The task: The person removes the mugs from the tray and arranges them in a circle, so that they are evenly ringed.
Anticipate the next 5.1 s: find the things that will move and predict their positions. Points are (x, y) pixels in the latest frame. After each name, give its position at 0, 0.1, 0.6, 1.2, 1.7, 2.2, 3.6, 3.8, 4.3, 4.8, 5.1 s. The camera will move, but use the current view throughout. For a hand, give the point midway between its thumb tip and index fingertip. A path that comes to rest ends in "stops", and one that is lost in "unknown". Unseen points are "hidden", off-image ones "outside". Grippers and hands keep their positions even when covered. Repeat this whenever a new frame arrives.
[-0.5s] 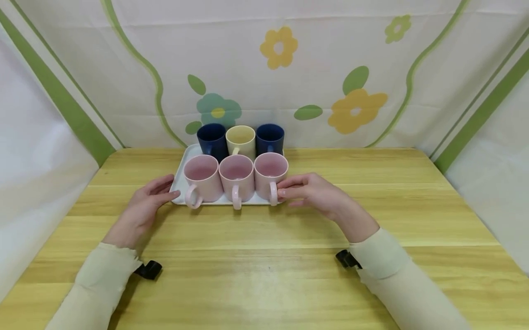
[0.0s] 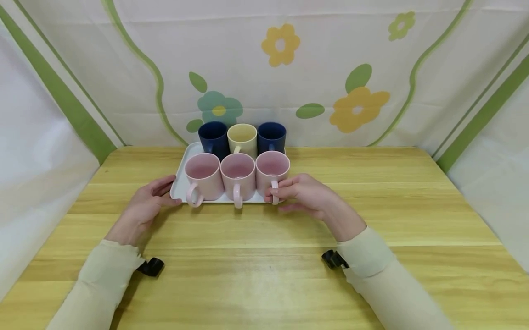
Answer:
pink mug: (273, 174) (273, 174) (273, 174) (273, 176) (275, 165) (293, 144) (329, 142) (331, 143) (335, 143) (334, 147) (337, 147)
right hand: (269, 194) (266, 194) (269, 194) (275, 190) (281, 182) (295, 166) (332, 153) (334, 152) (341, 151) stops

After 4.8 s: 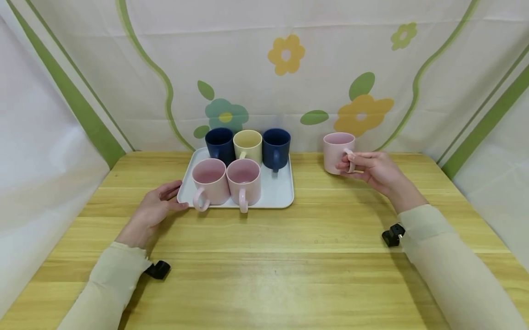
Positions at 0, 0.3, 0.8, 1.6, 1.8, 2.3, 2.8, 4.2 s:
right hand: (347, 158) (349, 158) (345, 160) (355, 154) (361, 152) (362, 144) (360, 144) (320, 139)

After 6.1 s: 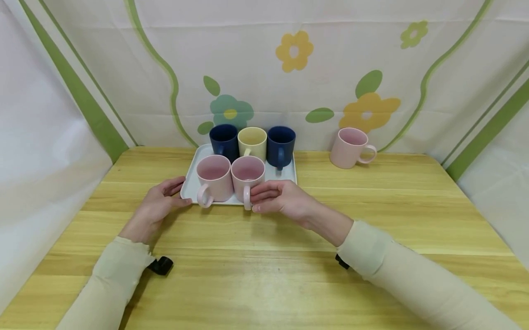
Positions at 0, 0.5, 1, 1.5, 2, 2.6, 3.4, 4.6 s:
pink mug: (249, 179) (249, 179) (248, 178) (250, 178) (253, 178) (254, 179) (273, 177) (307, 168)
right hand: (250, 202) (242, 206) (237, 198) (243, 195) (252, 194) (253, 196) (277, 198) (315, 188)

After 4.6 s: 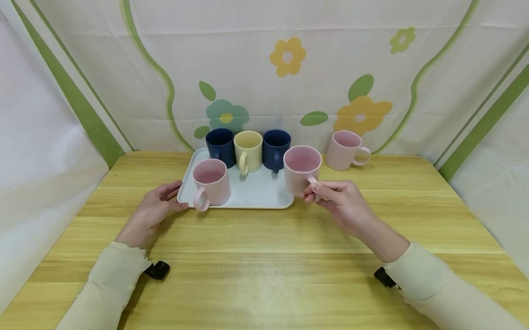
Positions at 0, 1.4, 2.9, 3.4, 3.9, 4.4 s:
pink mug: (302, 171) (358, 174) (370, 168) stops
right hand: (310, 190) (368, 185) (384, 176) (384, 179) (385, 175) (396, 165)

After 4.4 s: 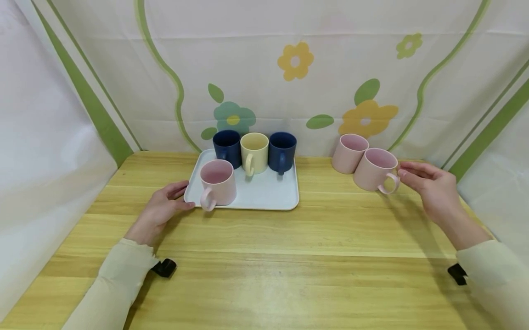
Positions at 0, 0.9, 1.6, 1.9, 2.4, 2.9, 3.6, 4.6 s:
right hand: (402, 169) (349, 163) (303, 168) (284, 170) (251, 181) (228, 189) (213, 198) (212, 202)

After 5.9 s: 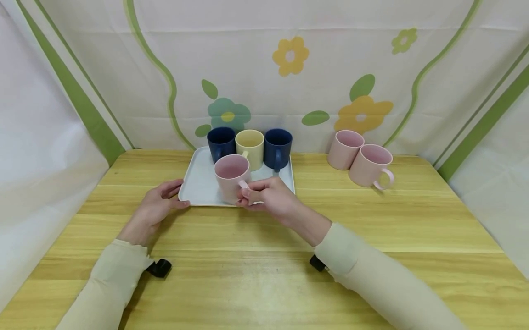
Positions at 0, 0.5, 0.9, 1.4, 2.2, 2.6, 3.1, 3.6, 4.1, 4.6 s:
pink mug: (233, 178) (248, 179) (265, 176) (289, 170) (321, 166) (327, 166) (326, 165) (325, 162) (324, 159) (325, 157)
right hand: (238, 194) (255, 195) (273, 192) (294, 186) (320, 173) (325, 173) (317, 171) (313, 170) stops

